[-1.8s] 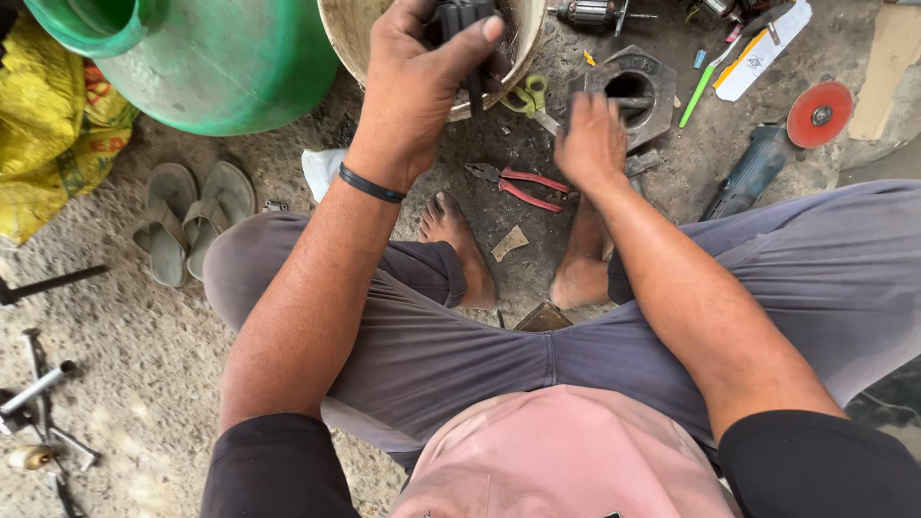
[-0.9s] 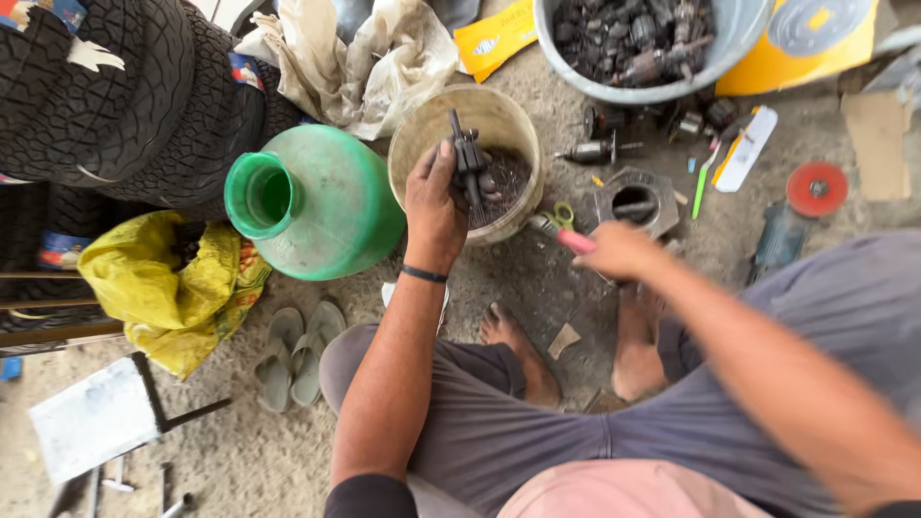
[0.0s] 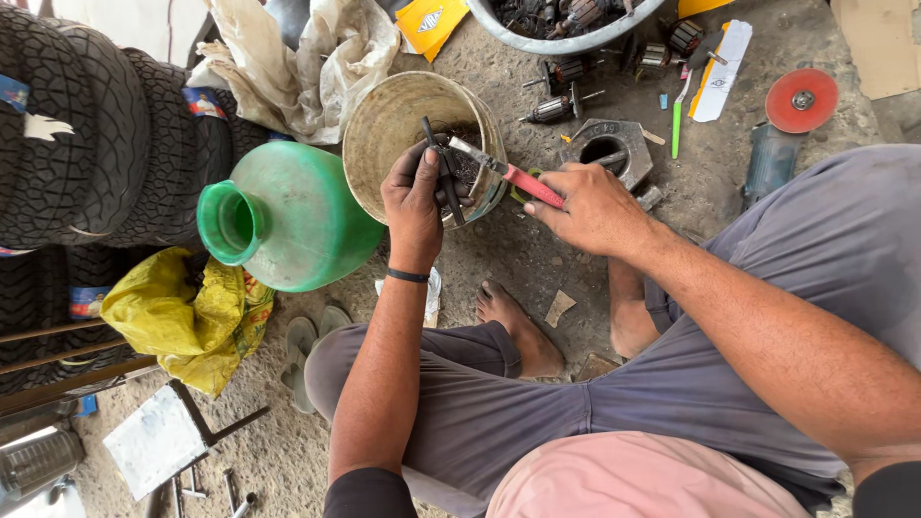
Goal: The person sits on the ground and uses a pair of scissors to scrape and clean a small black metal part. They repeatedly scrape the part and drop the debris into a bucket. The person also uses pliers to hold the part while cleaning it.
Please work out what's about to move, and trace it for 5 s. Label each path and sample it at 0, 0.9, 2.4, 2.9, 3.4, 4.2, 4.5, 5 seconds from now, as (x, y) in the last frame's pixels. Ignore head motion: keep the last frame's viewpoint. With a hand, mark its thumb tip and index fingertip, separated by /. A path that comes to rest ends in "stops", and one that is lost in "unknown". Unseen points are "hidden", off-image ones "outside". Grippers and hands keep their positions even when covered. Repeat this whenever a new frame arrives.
black metal motor armature: (442, 168) (402, 158) (404, 164) (367, 174) (436, 170) (510, 177) (472, 156) (492, 177)
red-handled pliers: (515, 176) (504, 193) (506, 207) (581, 143) (521, 243) stops
left hand: (428, 157)/(441, 144) (376, 154)/(395, 135) (377, 160)/(386, 152) (337, 159)/(354, 143) (413, 162)/(428, 137) (523, 194)/(508, 160) (467, 163)/(462, 136) (510, 193)/(492, 159)
right hand: (528, 214)/(553, 200) (545, 221)/(560, 203) (562, 224)/(574, 200) (614, 183)/(645, 173) (513, 233)/(516, 205) (518, 174)/(502, 176) (552, 157)/(538, 175) (711, 13)/(711, 76)

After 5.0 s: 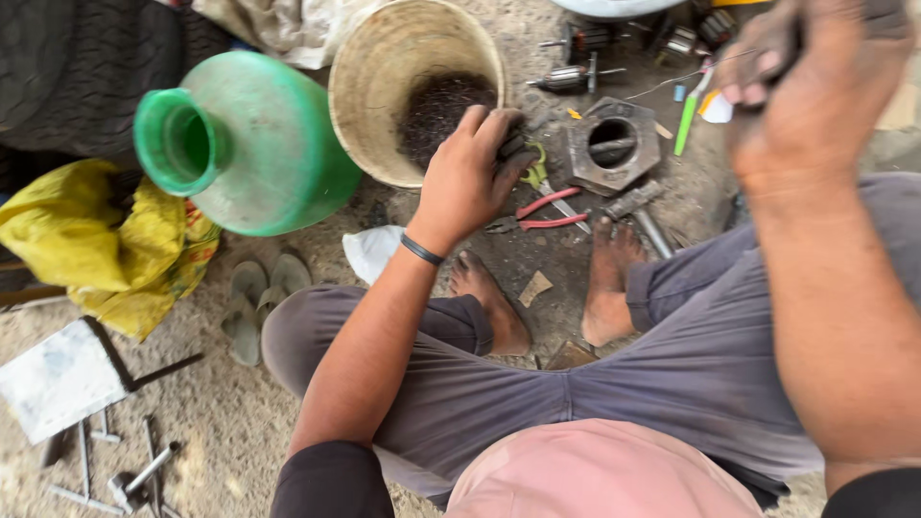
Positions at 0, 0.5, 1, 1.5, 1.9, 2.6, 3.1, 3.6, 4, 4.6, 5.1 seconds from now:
black metal motor armature: (508, 140) (488, 123) (405, 108) (524, 140) (508, 142) (386, 116) (532, 183) (478, 156) (532, 212) (441, 137) (444, 128)
left hand: (525, 161)/(513, 119) (478, 126)/(492, 101) (375, 90)/(409, 89) (531, 153)/(531, 125) (528, 164)/(504, 116) (363, 118)/(383, 91) (566, 200)/(563, 177) (495, 149)/(508, 136) (562, 223)/(563, 211) (449, 138)/(432, 143) (458, 125)/(443, 125)
right hand: outside/(791, 68) (816, 4)/(769, 44) (731, 71)/(726, 73) (557, 169)/(559, 120) (565, 146)/(554, 142) (633, 98)/(621, 103) (564, 152)/(568, 139) (544, 161)/(557, 145) (563, 178)/(578, 150) (563, 161)/(567, 154) (550, 186)/(553, 171)

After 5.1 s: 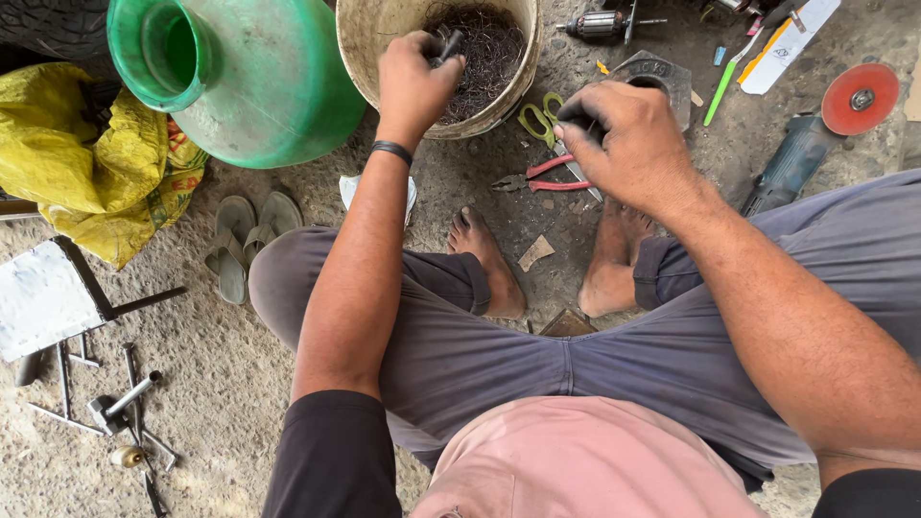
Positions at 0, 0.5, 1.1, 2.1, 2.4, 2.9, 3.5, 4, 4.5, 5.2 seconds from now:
black metal motor armature: (442, 55) (521, 81) (452, 51) (457, 30) (460, 25) (456, 40) (449, 65) (494, 59) (498, 77) (496, 81)
red-handled pliers: (540, 177) (540, 177) (540, 177) (542, 191) (525, 219) stops
green-handled scissors: (557, 144) (557, 144) (557, 144) (557, 144) (496, 103) (477, 177) outside (769, 59) (729, 62) (695, 89)
left hand: (458, 52)/(441, 50) (519, 93)/(530, 76) (443, 55)/outside (486, 66)/outside (490, 68)/outside (496, 71)/(457, 2) (497, 75)/(454, 31) (520, 95)/(502, 18) (538, 110)/(494, 41) (523, 91)/(511, 34)
right hand: (561, 130)/(565, 113) (520, 124)/(541, 42) (542, 47)/outside (561, 183)/(579, 160) (575, 168)/(583, 156) (573, 163)/(593, 154) (751, 11)/outside (670, 65)/(677, 41) (660, 57)/(654, 37) (603, 79)/(612, 62)

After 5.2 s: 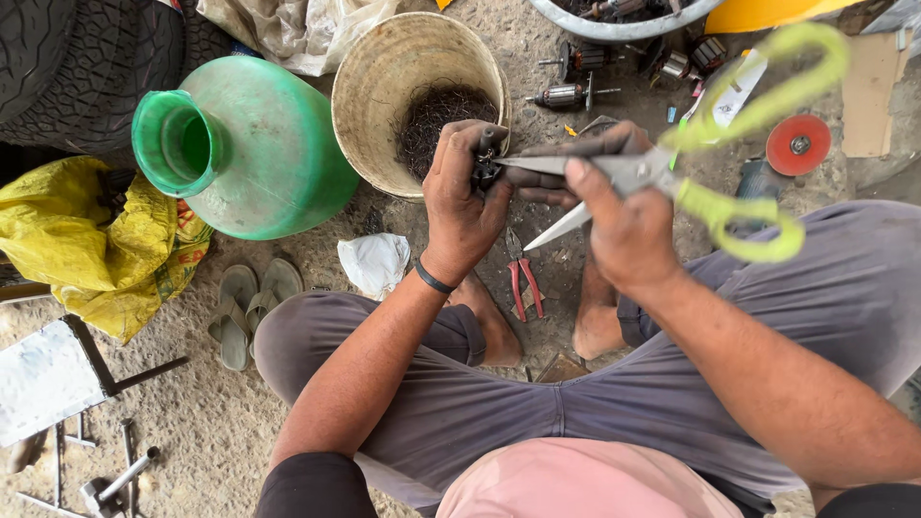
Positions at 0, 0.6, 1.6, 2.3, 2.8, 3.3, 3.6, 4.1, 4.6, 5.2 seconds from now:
black metal motor armature: (486, 164) (500, 172) (497, 161) (518, 158) (518, 185) (486, 185) (511, 174) (462, 159) (450, 146) (468, 149)
green-handled scissors: (651, 170) (637, 144) (655, 131) (592, 154) (614, 141) (569, 182) (608, 141) (615, 126) (696, 119) (725, 81)
left hand: (510, 170)/(496, 128) (533, 183)/(518, 150) (489, 200)/(501, 116) (543, 188)/(520, 110) (514, 168)/(540, 153) (480, 145)/(502, 126) (536, 195)/(519, 162) (447, 136)/(474, 119) (465, 151)/(451, 116) (437, 144)/(468, 120)
right hand: (576, 161)/(583, 146) (591, 144)/(582, 134) (601, 144)/(601, 129) (542, 169)/(549, 165) (566, 143)/(576, 138) (531, 185)/(551, 163) (569, 138)/(586, 136) (572, 136)/(579, 136) (664, 73)/(673, 87) (662, 97)/(674, 95)

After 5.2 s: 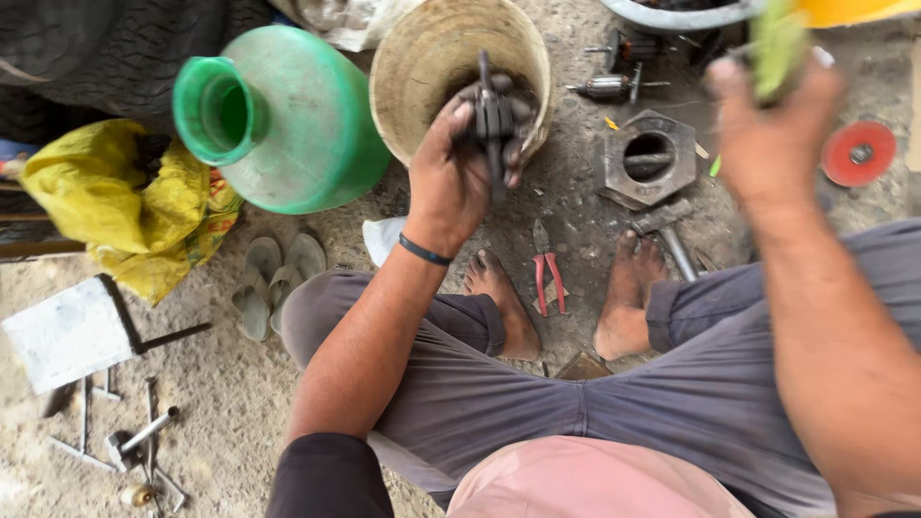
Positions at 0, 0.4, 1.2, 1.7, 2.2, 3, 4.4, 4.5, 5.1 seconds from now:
black metal motor armature: (492, 119) (520, 136) (497, 114) (453, 98) (491, 113) (366, 69) (490, 119) (493, 120) (514, 134)
green-handled scissors: (774, 58) (583, 145) (684, 117) (636, 106) (722, 98) (806, 92) (731, 101) (691, 115) (744, 126)
left hand: (460, 112)/(494, 88) (508, 129)/(525, 105) (542, 126)/(499, 90) (432, 76)/(448, 69) (512, 136)/(491, 78) (337, 49)/(351, 34) (508, 143)/(503, 77) (513, 145)/(506, 70) (536, 165)/(530, 105)
right hand: (702, 73)/(716, 71) (553, 167)/(559, 151) (616, 104)/(623, 105) (598, 119)/(621, 108) (712, 54)/(710, 48) (754, 52)/(775, 54) (612, 129)/(622, 126) (627, 130)/(642, 125) (625, 156)/(610, 126)

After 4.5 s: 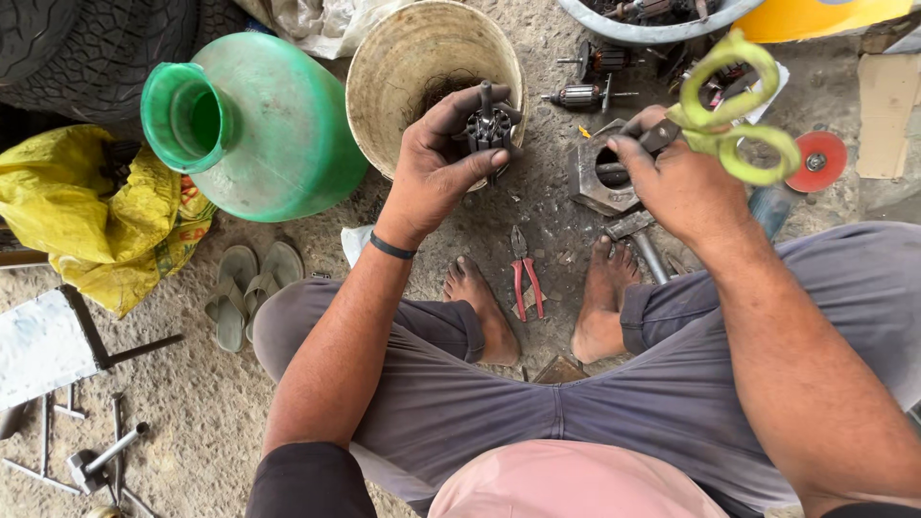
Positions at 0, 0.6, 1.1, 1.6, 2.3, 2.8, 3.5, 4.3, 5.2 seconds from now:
black metal motor armature: (488, 129) (508, 143) (514, 143) (513, 143) (530, 156) (523, 152) (546, 181) (544, 192) (508, 139)
green-handled scissors: (676, 129) (725, 138) (687, 142) (680, 153) (665, 125) (612, 117) (693, 92) (833, 85) (711, 97)
left hand: (507, 154)/(500, 82) (528, 174)/(523, 116) (537, 169)/(527, 119) (541, 165)/(523, 113) (554, 189)/(539, 125) (533, 165)/(527, 130) (576, 205)/(551, 156) (553, 213)/(560, 162) (485, 136)/(502, 116)
right hand: (616, 143)/(630, 138) (613, 165)/(600, 137) (606, 141)/(600, 127) (606, 145)/(600, 129) (613, 133)/(590, 143) (550, 159)/(544, 139) (644, 111)/(642, 115) (811, 40)/(797, 82) (659, 95)/(679, 85)

